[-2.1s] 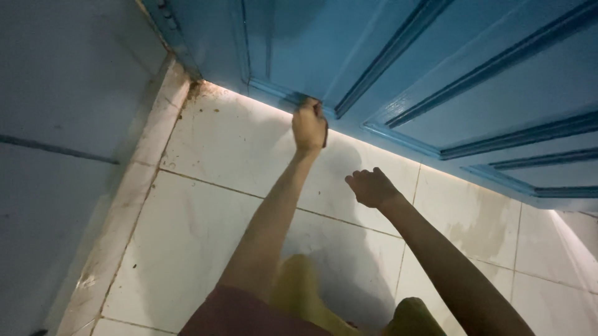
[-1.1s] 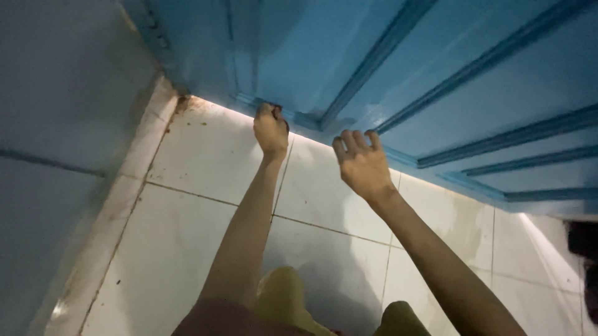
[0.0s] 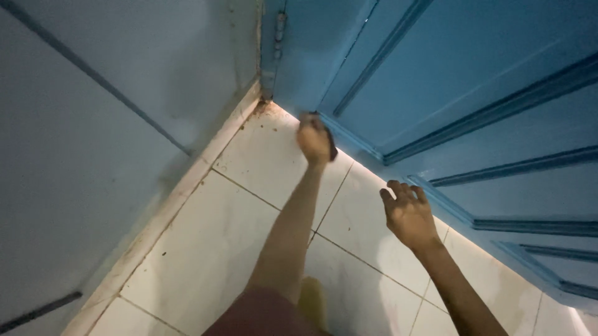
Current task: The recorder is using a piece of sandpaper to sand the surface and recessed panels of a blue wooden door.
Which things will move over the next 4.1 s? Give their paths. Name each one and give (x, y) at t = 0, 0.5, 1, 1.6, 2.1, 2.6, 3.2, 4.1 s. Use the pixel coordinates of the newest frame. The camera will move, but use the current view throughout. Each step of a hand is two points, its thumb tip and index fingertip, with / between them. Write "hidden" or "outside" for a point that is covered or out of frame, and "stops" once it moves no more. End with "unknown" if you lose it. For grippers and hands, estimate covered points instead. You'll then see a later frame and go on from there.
dark maroon sandpaper piece: (330, 144) (326, 131) (344, 136) (294, 148) (298, 141) (315, 142) (321, 115) (363, 154)
left hand: (320, 120)/(319, 118) (318, 113)/(315, 116) (341, 126)/(339, 130) (320, 119)/(323, 114) (325, 127)/(328, 119) (340, 138)/(344, 130) (333, 125)/(331, 123) (356, 143)/(358, 146)

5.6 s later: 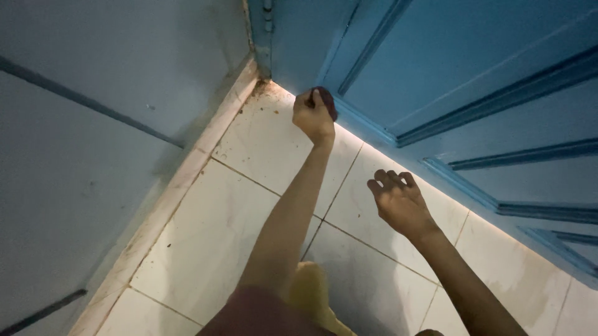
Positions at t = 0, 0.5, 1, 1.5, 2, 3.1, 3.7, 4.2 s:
dark maroon sandpaper piece: (325, 101) (329, 107) (347, 137) (325, 105) (375, 133) (465, 206) (449, 192) (425, 180)
left hand: (318, 93)/(316, 95) (319, 98)/(315, 102) (331, 115)/(324, 126) (319, 101)/(316, 103) (366, 124)/(364, 123) (452, 199)/(451, 190) (427, 198)/(434, 179) (415, 191)/(418, 176)
right hand: (385, 192)/(375, 185) (384, 193)/(373, 186) (377, 195)/(368, 188) (380, 198)/(371, 193) (395, 210)/(388, 203) (481, 220)/(456, 216) (461, 199)/(455, 191) (426, 185)/(424, 177)

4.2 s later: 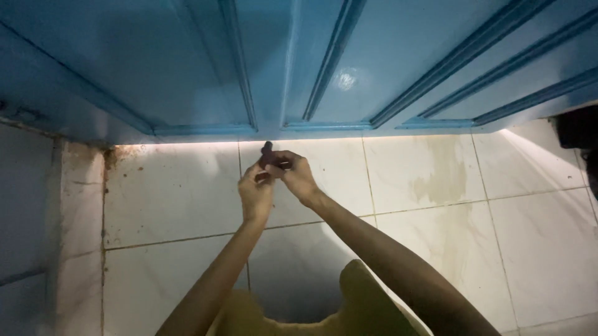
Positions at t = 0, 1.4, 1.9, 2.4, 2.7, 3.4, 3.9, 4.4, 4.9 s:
dark maroon sandpaper piece: (271, 158) (294, 145) (346, 156) (320, 167) (319, 162) (311, 160) (313, 158) (317, 164) (319, 163)
left hand: (271, 172)/(265, 157) (258, 156)/(265, 161) (289, 162)/(290, 159) (309, 170)/(306, 162) (306, 170)/(304, 160) (293, 167)/(292, 159) (298, 170)/(298, 157) (304, 178)/(305, 167) (317, 177)/(314, 164)
right hand: (270, 164)/(270, 155) (303, 150)/(303, 140) (351, 166)/(353, 151) (336, 176)/(325, 163) (341, 154)/(321, 153) (337, 167)/(326, 137) (323, 171)/(316, 156) (323, 147)/(322, 146) (320, 150)/(319, 144)

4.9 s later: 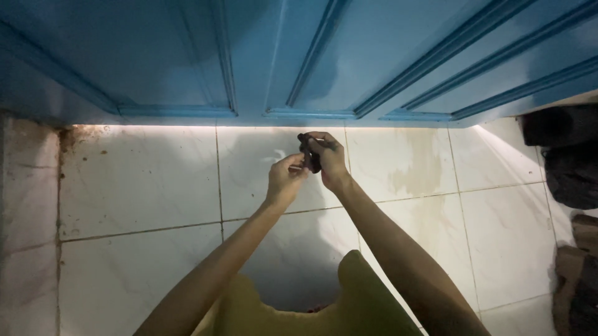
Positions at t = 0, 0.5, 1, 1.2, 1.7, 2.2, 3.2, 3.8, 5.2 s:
dark maroon sandpaper piece: (310, 153) (336, 146) (358, 134) (342, 132) (355, 133) (340, 136) (347, 138) (321, 131) (285, 133)
left hand: (308, 168)/(304, 154) (306, 172)/(308, 161) (298, 166)/(303, 158) (295, 162)/(300, 155) (290, 155)/(296, 148) (291, 142)/(295, 135) (275, 141)/(275, 132) (271, 138)/(270, 127) (262, 139)/(264, 131)
right hand: (313, 139)/(311, 133) (335, 136)/(329, 133) (361, 130)/(357, 123) (353, 135)/(346, 123) (353, 130)/(352, 124) (341, 137)/(337, 128) (342, 137)/(346, 132) (317, 132)/(318, 126) (285, 124)/(288, 121)

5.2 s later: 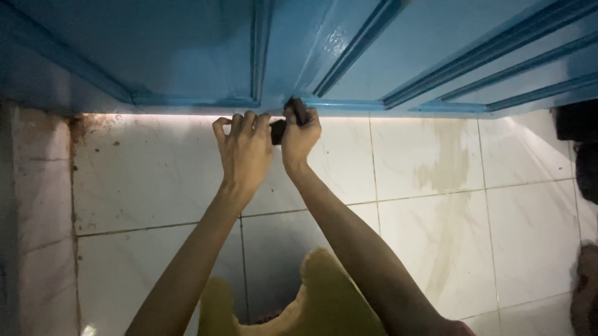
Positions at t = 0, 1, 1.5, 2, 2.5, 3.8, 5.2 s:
dark maroon sandpaper piece: (290, 119) (313, 106) (301, 104) (293, 107) (362, 112) (366, 108) (348, 104)
left hand: (264, 128)/(266, 118) (267, 131)/(267, 122) (266, 131)/(267, 123) (264, 131)/(266, 122) (263, 133)/(262, 123) (274, 132)/(274, 123) (276, 132)/(277, 125)
right hand: (291, 108)/(294, 105) (311, 106)/(312, 103) (301, 102)/(301, 98) (298, 101)/(299, 105) (354, 112)/(360, 102) (364, 103)/(366, 104) (349, 112)/(354, 95)

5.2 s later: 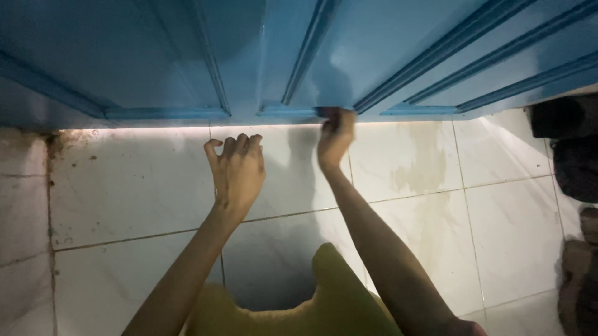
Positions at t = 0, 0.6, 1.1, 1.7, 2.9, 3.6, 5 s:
dark maroon sandpaper piece: (330, 117) (290, 116) (298, 114) (272, 112) hidden hidden hidden
left hand: (258, 148)/(259, 141) (259, 147)/(261, 142) (255, 148)/(257, 141) (253, 150)/(255, 145) (527, 100)/(488, 73) unknown
right hand: (332, 124)/(335, 107) (299, 128)/(302, 103) (301, 123)/(302, 106) (280, 115)/(266, 101) unknown

